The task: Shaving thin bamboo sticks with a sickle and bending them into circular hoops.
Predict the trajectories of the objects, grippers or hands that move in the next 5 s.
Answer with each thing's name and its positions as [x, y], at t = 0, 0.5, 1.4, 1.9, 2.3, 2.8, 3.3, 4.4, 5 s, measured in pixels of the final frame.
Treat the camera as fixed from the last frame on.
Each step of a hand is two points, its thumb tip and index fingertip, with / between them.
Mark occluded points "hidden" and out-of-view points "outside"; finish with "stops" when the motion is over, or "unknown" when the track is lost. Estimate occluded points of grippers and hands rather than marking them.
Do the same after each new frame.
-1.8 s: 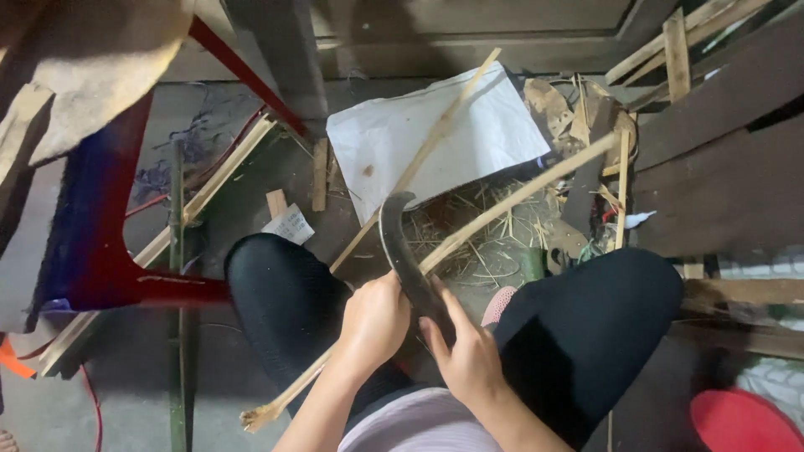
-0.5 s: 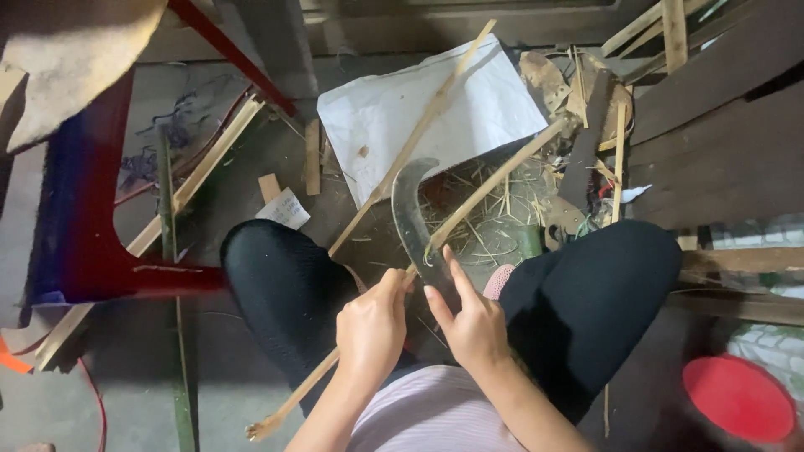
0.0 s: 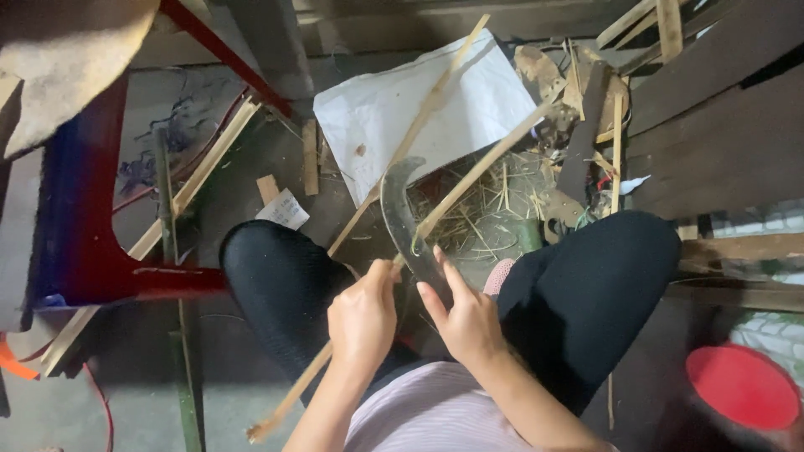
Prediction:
curved metal sickle: [427, 270] [415, 285] [421, 292] [421, 289] [418, 289] [408, 298] [431, 276] [432, 286] [458, 261]
thin bamboo strip: [408, 252] [412, 255] [412, 245] [417, 249] [415, 247] [409, 247] [418, 266] [420, 253] [422, 261]
left hand: [389, 284]/[390, 284] [385, 292]/[390, 279] [388, 278]/[394, 282] [387, 287]/[395, 290] [390, 288]/[399, 279] [384, 287]/[390, 290] [393, 301]/[396, 304] [397, 284]/[397, 291] [401, 286]/[406, 289]
right hand: [426, 293]/[446, 254] [416, 305]/[434, 265] [425, 315]/[440, 272] [425, 309]/[437, 282] [422, 314]/[435, 282] [418, 317]/[429, 289] [430, 303]/[445, 279] [444, 301]/[456, 290] [455, 284]/[462, 275]

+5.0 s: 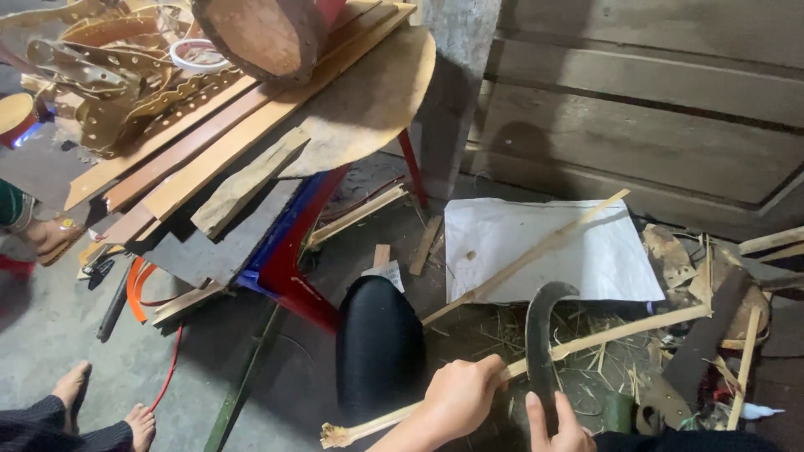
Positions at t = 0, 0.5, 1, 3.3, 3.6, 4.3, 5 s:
curved metal sickle: [543, 380] [506, 392] [499, 397] hidden [546, 405] [451, 355] [523, 401]
thin bamboo strip: [521, 367] [525, 358] [516, 356] [537, 363] [537, 387] [468, 303] [525, 366]
left hand: [493, 381]/[496, 385] [484, 378]/[498, 374] [484, 374]/[494, 375] [488, 389]/[495, 389] [496, 407]/[502, 413] [431, 342]/[439, 331] [485, 387]/[490, 386]
right hand: [532, 402]/[541, 397] [511, 417]/[510, 412] [498, 421]/[497, 417] unknown

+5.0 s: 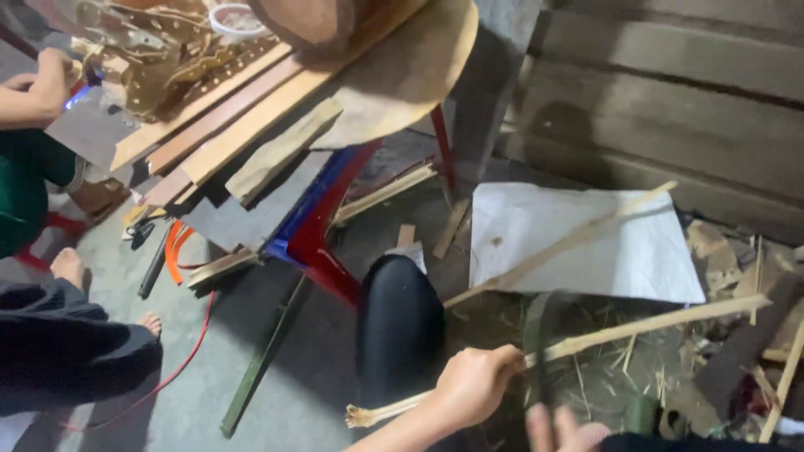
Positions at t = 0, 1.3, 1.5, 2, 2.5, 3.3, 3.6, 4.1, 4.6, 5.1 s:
curved metal sickle: [543, 389] [552, 371] [515, 392] [523, 390] [509, 389] [574, 359] [613, 352] [552, 379] [517, 386] [515, 386]
thin bamboo strip: [553, 353] [537, 350] [544, 346] [552, 351] [526, 343] [519, 355] [508, 360] [516, 341] [525, 333] [524, 351]
left hand: [510, 371]/[516, 370] [495, 373]/[509, 362] [495, 374]/[507, 361] [502, 374]/[514, 374] [486, 369]/[498, 354] [495, 372]/[500, 373] [488, 372]/[491, 377] [494, 352]/[501, 352] [496, 358]/[511, 338] [486, 374]/[495, 371]
right hand: [554, 417]/[555, 415] [542, 393]/[555, 409] [509, 419]/[525, 411] [517, 413]/[533, 416] [506, 414]/[519, 409] [566, 379]/[572, 395] [605, 368]/[599, 383] [548, 404]/[540, 407] [514, 409]/[517, 394] [510, 410]/[530, 393]

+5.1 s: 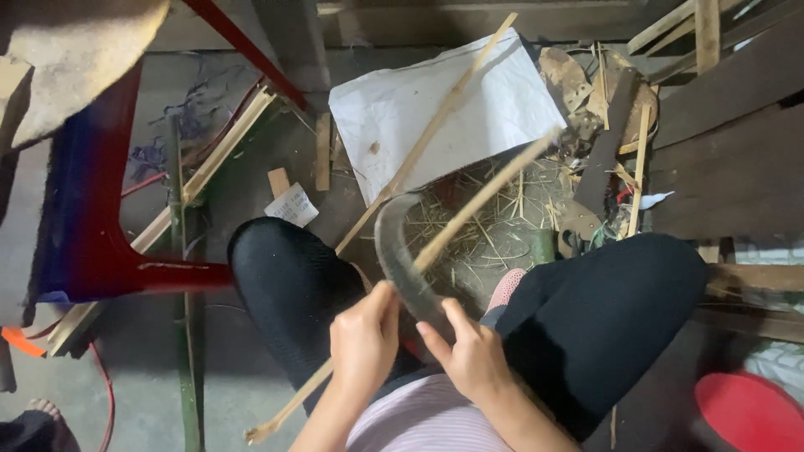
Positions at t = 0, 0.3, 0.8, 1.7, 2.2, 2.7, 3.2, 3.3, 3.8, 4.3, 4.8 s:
curved metal sickle: [423, 301] [419, 296] [429, 312] [460, 285] [436, 309] [437, 306] [452, 301] [449, 301] [495, 254] [435, 306] [443, 290]
thin bamboo strip: [416, 267] [411, 266] [410, 268] [417, 294] [412, 260] [408, 261] [418, 285] [417, 286] [412, 323] [402, 254] [407, 277]
left hand: [389, 306]/[394, 300] [386, 299]/[389, 289] [387, 303]/[396, 268] [407, 309]/[413, 319] [396, 288]/[402, 285] [391, 288]/[398, 265] [407, 303]/[412, 294] [405, 303]/[408, 295] [407, 334]/[407, 333] [390, 276]/[397, 266] [403, 287]/[404, 298]
right hand: [425, 326]/[439, 302] [423, 319]/[435, 298] [422, 339]/[445, 313] [453, 310]/[472, 302] [438, 336]/[455, 323] [440, 331]/[451, 321] [447, 321]/[462, 315] [443, 322]/[460, 314] [480, 273]/[489, 279] [437, 329]/[450, 320] [441, 312]/[456, 310]

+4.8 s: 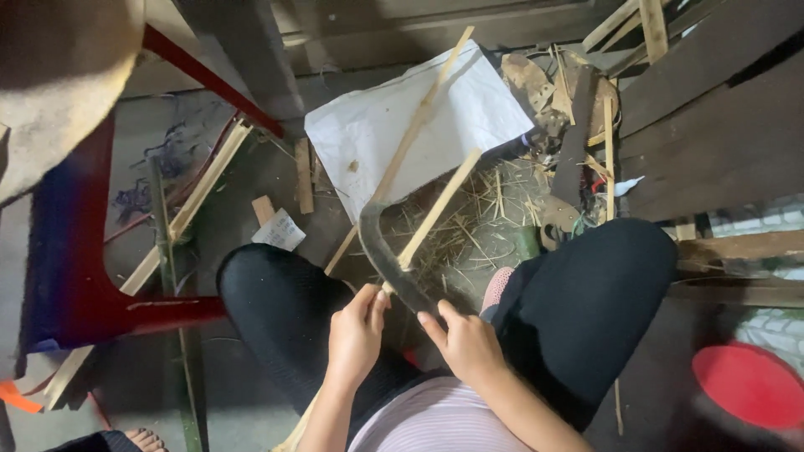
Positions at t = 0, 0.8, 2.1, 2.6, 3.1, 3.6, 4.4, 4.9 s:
curved metal sickle: [412, 295] [409, 309] [426, 266] [425, 287] [427, 327] stops
thin bamboo strip: [387, 288] [391, 261] [350, 231] [390, 235] [369, 232] [372, 237] [389, 149] [403, 115]
left hand: [384, 298]/[386, 309] [376, 296]/[379, 276] [341, 243]/[343, 240] [387, 243]/[384, 237] [368, 238]/[366, 235] [376, 243]/[376, 223] [279, 232]/[289, 242] [328, 236]/[346, 218]
right hand: [425, 318]/[441, 315] [419, 331]/[436, 322] [426, 277]/[448, 290] [431, 298]/[448, 305] [468, 226]/[475, 239] [512, 208]/[509, 205] [520, 197]/[514, 210] [506, 175]/[480, 190]

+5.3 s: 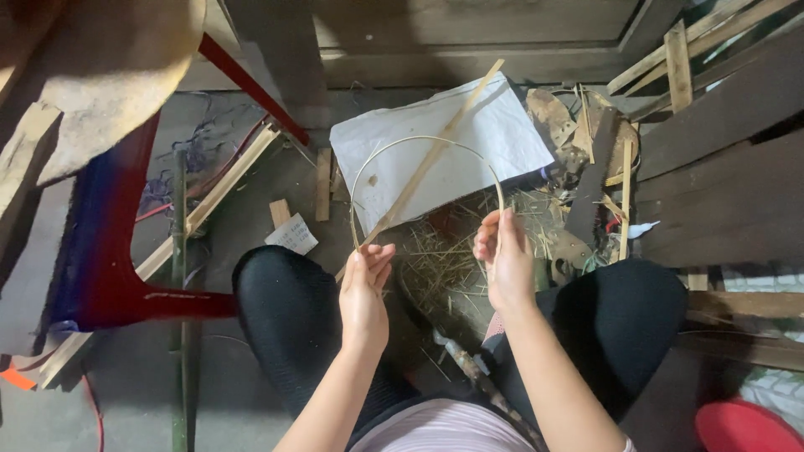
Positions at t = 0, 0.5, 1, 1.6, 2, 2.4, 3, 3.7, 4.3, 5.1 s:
thin bamboo strip: [426, 137] [421, 133] [434, 147] [442, 140] [445, 140] [447, 140] [442, 142] [424, 181] [440, 157] [435, 307]
left hand: [352, 253]/[378, 242] [330, 256]/[375, 252] [362, 263]/[395, 271] [371, 255]/[402, 264] [373, 250]/[405, 261] [373, 250]/[407, 259] [396, 244]/[410, 258] [393, 254]/[426, 241] [355, 259]/[337, 239] [191, 274]/[197, 226]
right hand: [510, 208]/[487, 220] [505, 218]/[482, 230] [509, 236]/[485, 243] [514, 238]/[490, 246] [515, 238]/[492, 247] [515, 239]/[490, 249] [514, 237]/[489, 253] [478, 254]/[456, 269] [536, 198]/[537, 168] [643, 367]/[603, 372]

